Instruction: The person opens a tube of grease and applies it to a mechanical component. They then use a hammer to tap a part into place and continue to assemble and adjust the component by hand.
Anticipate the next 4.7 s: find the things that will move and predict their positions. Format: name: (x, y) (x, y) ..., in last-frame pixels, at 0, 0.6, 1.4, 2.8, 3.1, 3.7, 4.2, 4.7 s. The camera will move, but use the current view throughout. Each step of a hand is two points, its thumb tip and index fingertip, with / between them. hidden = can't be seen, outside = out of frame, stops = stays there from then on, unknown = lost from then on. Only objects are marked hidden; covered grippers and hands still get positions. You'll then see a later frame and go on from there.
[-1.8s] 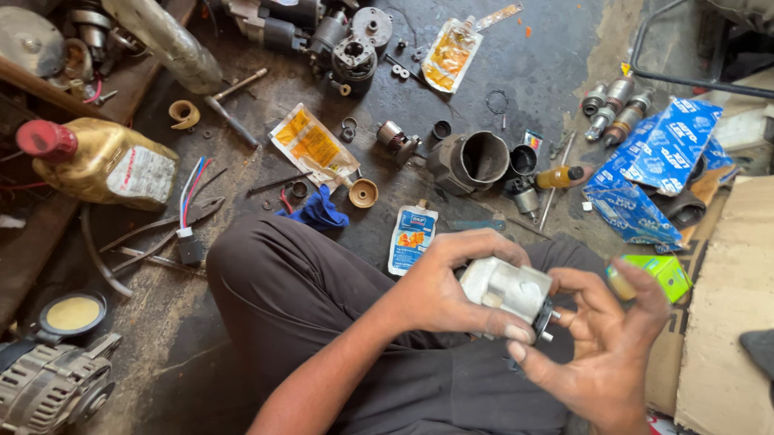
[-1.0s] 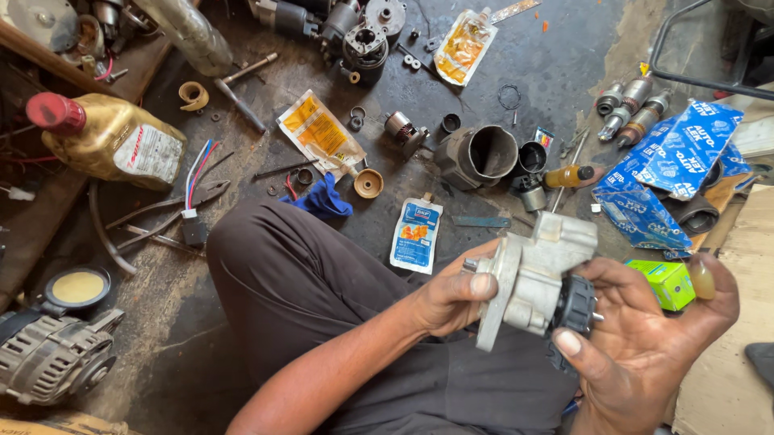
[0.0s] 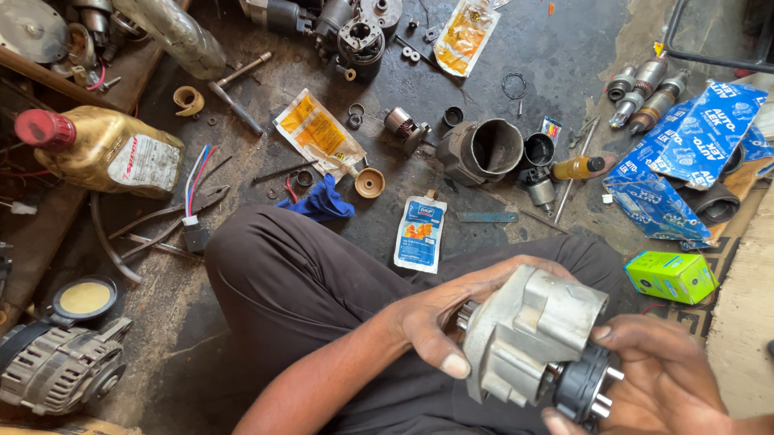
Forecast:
silver starter motor housing with gear assembly: (532, 336) (542, 307) (540, 326) (559, 297) (526, 272) (510, 263) (478, 236) (464, 236)
left hand: (457, 364)/(557, 286) (498, 339)/(539, 242) (518, 360)/(539, 266) (521, 299)/(532, 248) (504, 265)/(505, 234) (503, 265)/(492, 225) (492, 251)/(483, 203) (475, 251)/(472, 198)
right hand: (566, 424)/(609, 330) (600, 349)/(746, 299) (583, 364)/(754, 348) (550, 336)/(728, 314) (530, 306)/(685, 270) (543, 261)/(602, 196) (591, 237)/(661, 168) (520, 257)/(606, 178)

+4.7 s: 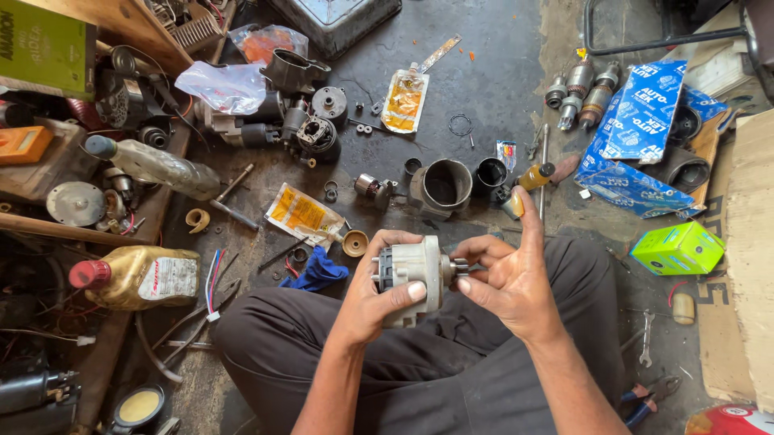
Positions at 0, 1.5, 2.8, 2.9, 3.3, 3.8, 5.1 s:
silver starter motor housing with gear assembly: (414, 275) (396, 265) (399, 269) (406, 277) (459, 332) (448, 320) (469, 329)
left hand: (420, 287)/(415, 240) (404, 266)/(393, 234) (414, 294)/(393, 241) (422, 310)/(400, 249) (452, 362)/(447, 318) (443, 353)/(431, 306) (461, 370)/(462, 348)
right hand: (466, 281)/(524, 189) (453, 290)/(444, 258) (468, 310)/(470, 268) (498, 314)/(491, 261) (513, 302)/(476, 270) (498, 316)/(468, 266) (520, 345)/(487, 282)

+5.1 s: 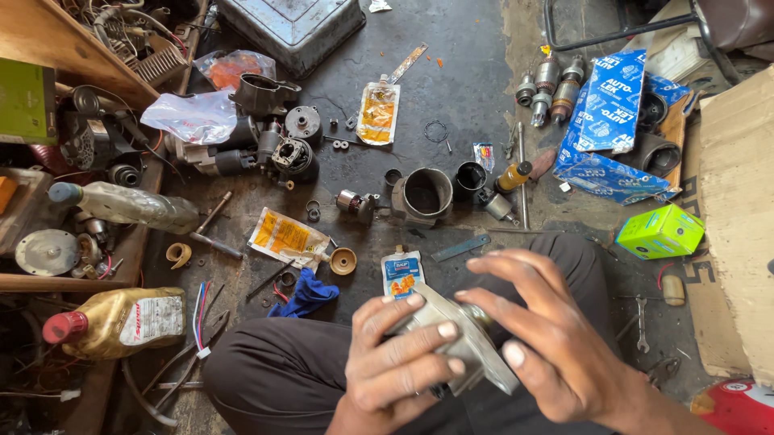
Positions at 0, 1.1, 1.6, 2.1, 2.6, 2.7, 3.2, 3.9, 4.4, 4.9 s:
silver starter motor housing with gear assembly: (457, 341) (470, 349) (467, 339) (457, 327) (407, 307) (347, 292) (289, 285) (365, 278) (425, 291) (433, 304)
small black ring cap: (392, 176) (392, 176) (392, 176) (392, 176) (392, 176) (392, 176) (392, 176) (371, 156) (447, 270) (455, 291)
left hand: (455, 382)/(453, 360) (482, 381)/(504, 394) (478, 384)/(494, 388) (460, 366)/(436, 339) (434, 339)/(381, 290) (361, 322)/(317, 268) (240, 304)/(267, 268) (324, 272)/(356, 251) (387, 282)/(420, 264) (404, 285)/(432, 269)
right hand: (508, 352)/(470, 290) (554, 397)/(476, 285) (548, 386)/(486, 293) (532, 403)/(496, 311) (552, 377)/(510, 290) (561, 305)/(553, 254) (409, 234)/(410, 203) (361, 174)/(362, 119) (450, 291)/(505, 224) (466, 313)/(496, 232)

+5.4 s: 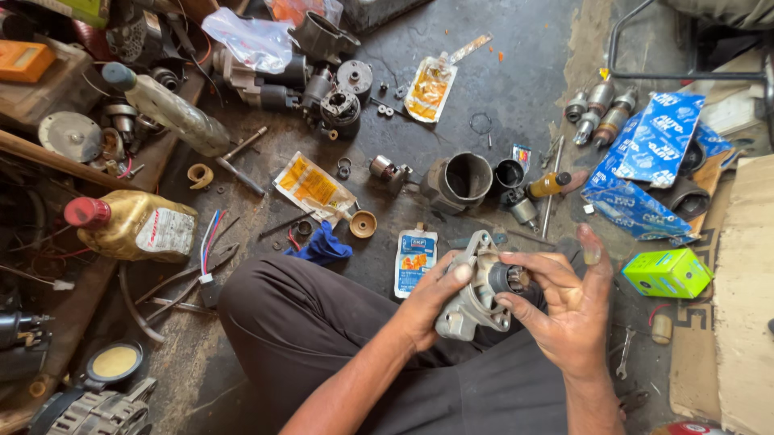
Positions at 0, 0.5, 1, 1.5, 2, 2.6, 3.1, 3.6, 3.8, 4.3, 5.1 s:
silver starter motor housing with gear assembly: (476, 288) (379, 236) (375, 231) (380, 231) (388, 233) (391, 234) (407, 238) (408, 244) (411, 243) (438, 255) (437, 255)
small black ring cap: (502, 278) (380, 219) (372, 214) (379, 214) (388, 215) (394, 215) (408, 220) (412, 230) (415, 226) (445, 250) (447, 245)
blue-handled pliers: hidden (625, 404) (625, 404) (625, 404) (625, 404) (625, 404) (625, 404) (625, 404) (625, 404) (632, 413) (484, 294)
left hand: (461, 263)/(481, 258) (345, 216)/(371, 204) (337, 214)/(365, 201) (344, 214)/(368, 201) (353, 215)/(380, 204) (360, 214)/(390, 204) (374, 216)/(399, 207) (381, 224)/(402, 210) (386, 225)/(406, 210) (414, 248)/(440, 227) (421, 252)/(434, 219)
right hand: (500, 300)/(577, 226) (486, 261)/(492, 209) (483, 216)/(475, 170) (495, 238)/(485, 201) (509, 207)/(489, 178) (484, 245)/(488, 189) (578, 261)/(618, 282) (704, 296)/(698, 294) (651, 368)/(666, 394) (618, 366)/(626, 366) (499, 337)/(478, 310)

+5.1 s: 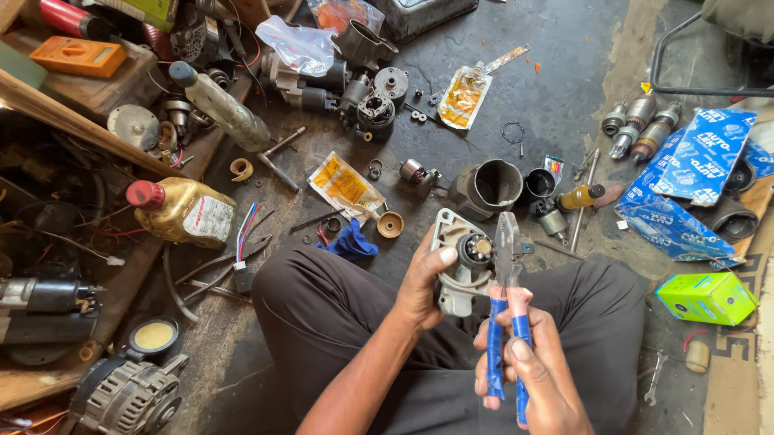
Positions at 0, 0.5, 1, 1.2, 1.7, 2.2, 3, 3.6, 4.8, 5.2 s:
silver starter motor housing with gear assembly: (463, 260) (464, 269) (466, 266) (463, 266) (465, 271) (464, 257) (454, 254) (457, 256) (458, 259) (477, 284)
small black ring cap: (474, 250) (469, 267) (471, 264) (468, 265) (474, 269) (481, 248) (472, 248) (476, 250) (483, 258) (490, 284)
blue-handled pliers: (509, 296) (530, 311) (560, 338) (532, 314) (514, 317) (532, 330) (514, 333) (547, 333) (521, 335) (572, 308)
left hand: (448, 255)/(462, 224) (444, 262)/(466, 228) (447, 260)/(467, 229) (446, 260)/(463, 229) (450, 264)/(467, 231) (453, 243)/(453, 228) (454, 256)/(436, 230) (456, 261)/(437, 231) (464, 264)/(445, 231) (473, 272)/(482, 252)
right hand: (522, 345)/(501, 317) (553, 380)/(535, 343) (529, 353)/(514, 332) (527, 372)/(510, 333) (532, 384)/(520, 350) (534, 392)/(546, 349) (505, 379)/(537, 326) (515, 367)/(563, 324) (514, 381)/(555, 336) (603, 365)/(572, 326)

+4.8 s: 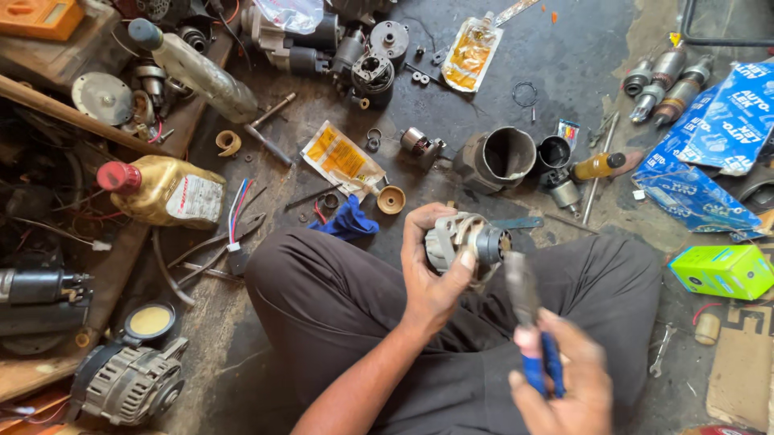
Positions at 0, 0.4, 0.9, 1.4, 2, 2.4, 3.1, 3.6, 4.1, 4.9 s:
silver starter motor housing with gear assembly: (462, 247) (483, 273) (487, 277) (490, 278) (493, 287) (490, 292) (496, 289) (495, 286) (494, 270) (514, 308)
small black ring cap: (490, 245) (497, 273) (504, 282) (508, 284) (511, 295) (511, 298) (517, 299) (515, 294) (499, 260) (499, 316)
blue-handled pliers: (531, 332) (596, 312) (561, 321) (600, 340) (586, 342) (572, 334) (617, 349) (595, 346) (585, 303) (616, 232)
left hand: (469, 254)/(448, 215) (478, 261)/(488, 237) (483, 268)/(492, 240) (486, 272)/(495, 245) (489, 278)/(500, 253) (496, 280)/(506, 254) (497, 287)/(505, 263) (496, 276)/(503, 254) (473, 250)/(498, 231) (513, 264)/(534, 264)
right hand: (521, 371)/(566, 324) (620, 361)/(586, 316) (568, 359)/(568, 328) (581, 363)/(581, 330) (578, 370)/(578, 335) (579, 367)/(582, 337) (605, 381)/(595, 352) (583, 377)/(581, 340) (555, 328)/(570, 296) (579, 247)/(602, 242)

